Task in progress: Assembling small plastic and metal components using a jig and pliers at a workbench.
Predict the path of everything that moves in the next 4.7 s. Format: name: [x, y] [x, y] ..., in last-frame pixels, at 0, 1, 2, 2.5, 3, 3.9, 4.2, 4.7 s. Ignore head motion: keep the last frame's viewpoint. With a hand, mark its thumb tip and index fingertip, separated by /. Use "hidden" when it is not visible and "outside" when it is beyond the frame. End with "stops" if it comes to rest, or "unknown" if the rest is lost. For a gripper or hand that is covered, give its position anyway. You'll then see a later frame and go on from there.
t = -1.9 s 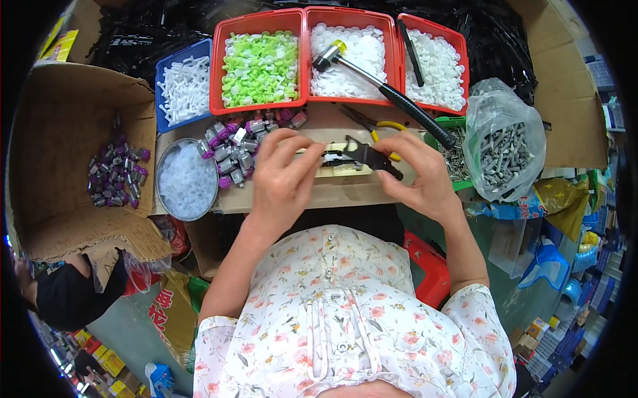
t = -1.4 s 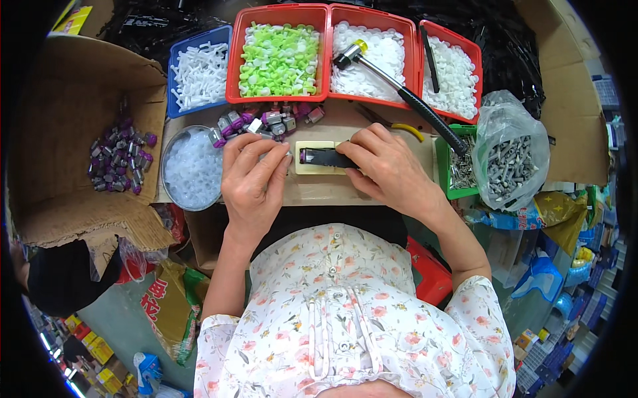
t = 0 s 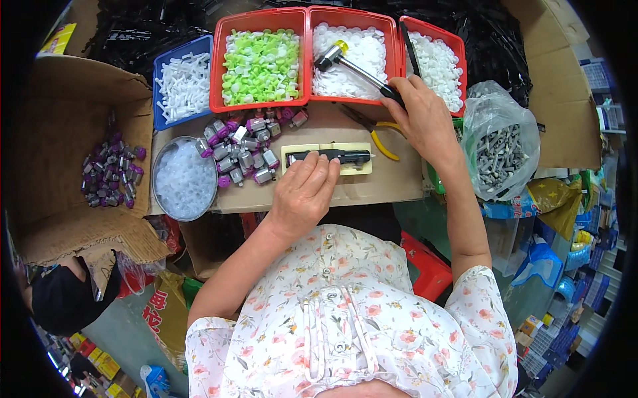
mallet with yellow tip and black grip: [384, 89] [426, 188] [417, 194] [418, 187] [396, 185] [425, 190] [413, 202] [422, 194]
left hand: [326, 181]/[335, 160] [326, 177]/[333, 160] [322, 177]/[334, 158] [337, 181]/[344, 161] [342, 184]/[343, 163] [326, 176]/[333, 164] [314, 171]/[318, 155] [326, 168]/[328, 153]
right hand: [388, 103]/[396, 88] [421, 198]/[421, 169] [416, 201]/[414, 176] [421, 196]/[417, 170] [389, 185]/[387, 152] [413, 180]/[414, 151] [407, 202]/[404, 179] [422, 199]/[422, 175]

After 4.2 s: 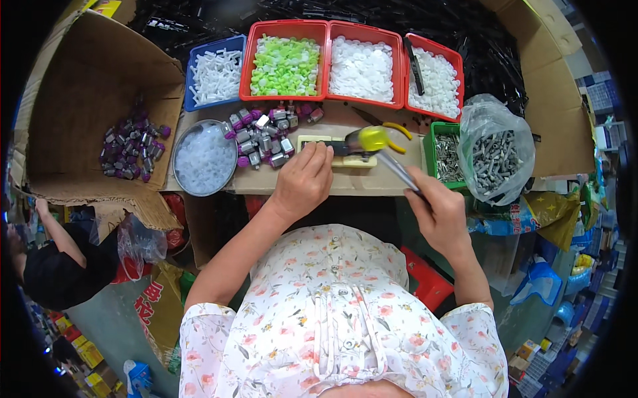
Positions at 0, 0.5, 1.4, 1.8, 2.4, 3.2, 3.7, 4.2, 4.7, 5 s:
mallet with yellow tip and black grip: [414, 187] [421, 187] [398, 83] [391, 95] stops
yellow-handled pliers: [383, 124] [383, 124] [383, 124] [384, 129] [375, 131] [413, 130] [389, 164] [386, 193] [343, 211] [383, 149]
black plastic housing cover: [337, 148] [342, 149] [350, 147] [327, 149] [317, 153] [368, 162] [340, 160] [340, 186] [301, 213] hidden
black housing base with mechanism: [337, 152] [342, 153] [350, 150] [327, 151] [317, 154] [368, 164] [340, 162] [340, 188] [301, 215] hidden
left hand: [325, 164]/[330, 149] [336, 162]/[339, 148] [344, 155]/[347, 141] [331, 124]/[339, 113] [339, 155]/[336, 133] [379, 174]/[386, 154] [360, 166]/[359, 145] [353, 194]/[355, 190] [294, 230]/[309, 236] [259, 246]/[260, 228]
right hand: [408, 194]/[405, 171] [422, 196]/[423, 173] [398, 88]/[400, 76] [393, 147]/[397, 138] [385, 152]/[387, 140] [409, 152]/[392, 157] [386, 182]/[389, 167] [384, 209]/[398, 195] [357, 221]/[366, 202] [384, 168]/[390, 152]

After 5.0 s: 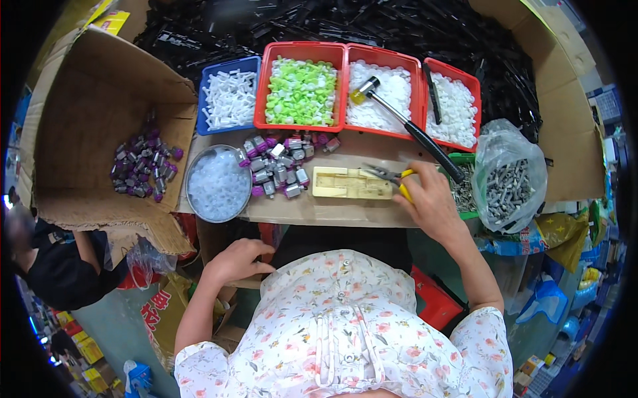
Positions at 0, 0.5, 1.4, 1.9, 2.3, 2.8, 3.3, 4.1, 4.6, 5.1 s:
yellow-handled pliers: [398, 178] [395, 165] stops
black plastic housing base: hidden hidden [357, 80] [352, 176] [351, 180] [356, 182] stops
black plastic housing cover: hidden hidden [314, 58] [312, 84] stops
small motor with purple cap: hidden hidden hidden hidden [293, 189] [293, 189] [293, 198] [329, 179] [331, 179] [324, 179]
left hand: [270, 267]/[272, 249] [278, 52]/[289, 44] [353, 98]/[350, 91] [310, 178]/[309, 161] [336, 202]/[339, 186] [315, 211]/[319, 202] [282, 209]/[281, 197] [317, 201]/[309, 183] [335, 202]/[331, 182] [325, 194]/[322, 182]
right hand: [398, 198]/[404, 181] [402, 188]/[404, 166] [392, 145]/[391, 123] [387, 187]/[383, 177] [382, 200]/[372, 187] [351, 185]/[347, 174] [305, 203]/[299, 190] [335, 188]/[335, 173] [340, 189]/[338, 175] [450, 199]/[453, 195]

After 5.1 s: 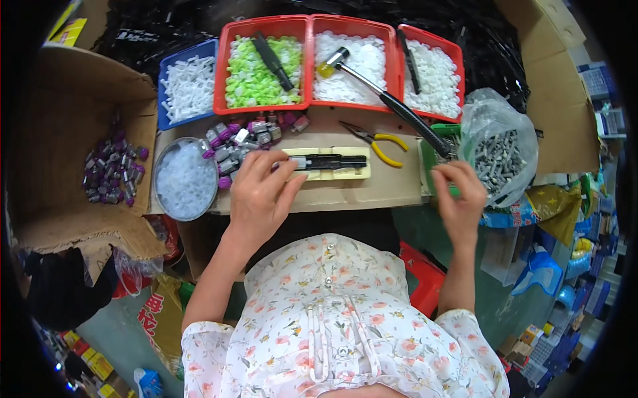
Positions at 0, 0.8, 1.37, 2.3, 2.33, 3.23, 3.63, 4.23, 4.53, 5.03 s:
small green gear: hidden hidden [302, 99] [334, 146] [334, 146] [326, 163] [330, 164] [323, 164] stops
thin metal axle pin: hidden [464, 167] [381, 149] [339, 148] [340, 148] [340, 151] [333, 162] [322, 171] [325, 174] hidden
left hand: [298, 179]/[293, 166] [262, 85]/[262, 79] [296, 93]/[296, 94] [326, 142]/[325, 139] [325, 142]/[325, 139] [312, 163]/[321, 155] [319, 162]/[327, 153] [312, 163]/[316, 151] [327, 180]/[325, 156] [326, 186]/[317, 156]
right hand: [437, 174]/[439, 170] [467, 171]/[468, 166] [391, 152]/[393, 148] [348, 154]/[349, 148] [349, 154]/[351, 148] [341, 161]/[343, 149] [338, 168]/[337, 157] [334, 165]/[333, 152] [336, 168]/[335, 159] [334, 169]/[332, 163]

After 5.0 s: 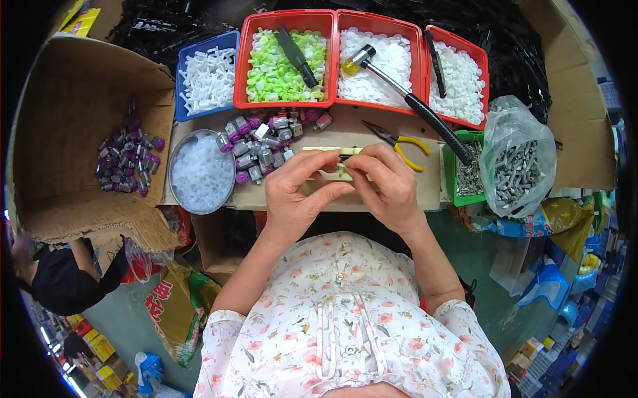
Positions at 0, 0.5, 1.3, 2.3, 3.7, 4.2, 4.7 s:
small white gear: hidden hidden hidden hidden [385, 148] [381, 161] [391, 164]
thin metal axle pin: hidden hidden hidden hidden [464, 166] [386, 165] [393, 161]
left hand: [344, 186]/[337, 156] [334, 188]/[332, 170] [337, 185]/[335, 169] [352, 89]/[356, 85] [379, 143]/[381, 142] [373, 158]/[374, 153] [382, 161]/[383, 154]
right hand: [354, 170]/[352, 163] [349, 163]/[346, 155] [353, 165]/[351, 156] [466, 172]/[468, 166] [467, 172]/[469, 165] [394, 174]/[397, 168] [396, 172]/[400, 162]

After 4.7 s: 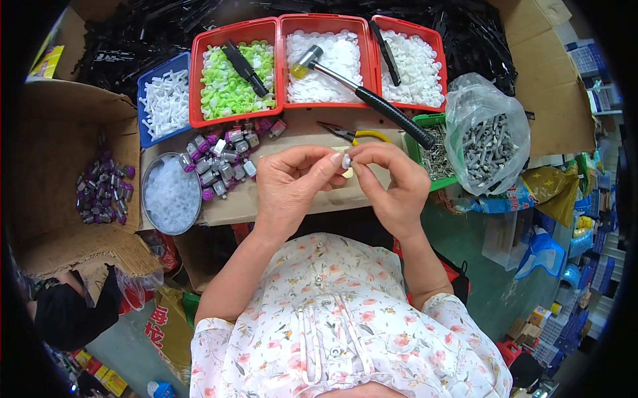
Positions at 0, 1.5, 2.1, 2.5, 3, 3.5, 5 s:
small white gear: [346, 160] [303, 168] [303, 166] [302, 166] hidden hidden hidden
thin metal axle pin: [348, 157] hidden hidden [302, 166] hidden hidden hidden
left hand: [336, 159]/[338, 152] [297, 188]/[292, 172] [295, 194]/[302, 178] [300, 189]/[303, 177] [326, 140]/[324, 132] [402, 84]/[405, 79] [372, 147]/[372, 140]
right hand: [353, 168]/[355, 157] [313, 172]/[310, 164] [314, 172]/[311, 166] [321, 170]/[319, 161] [441, 156]/[444, 150] [436, 158]/[439, 154] [390, 147]/[397, 140]

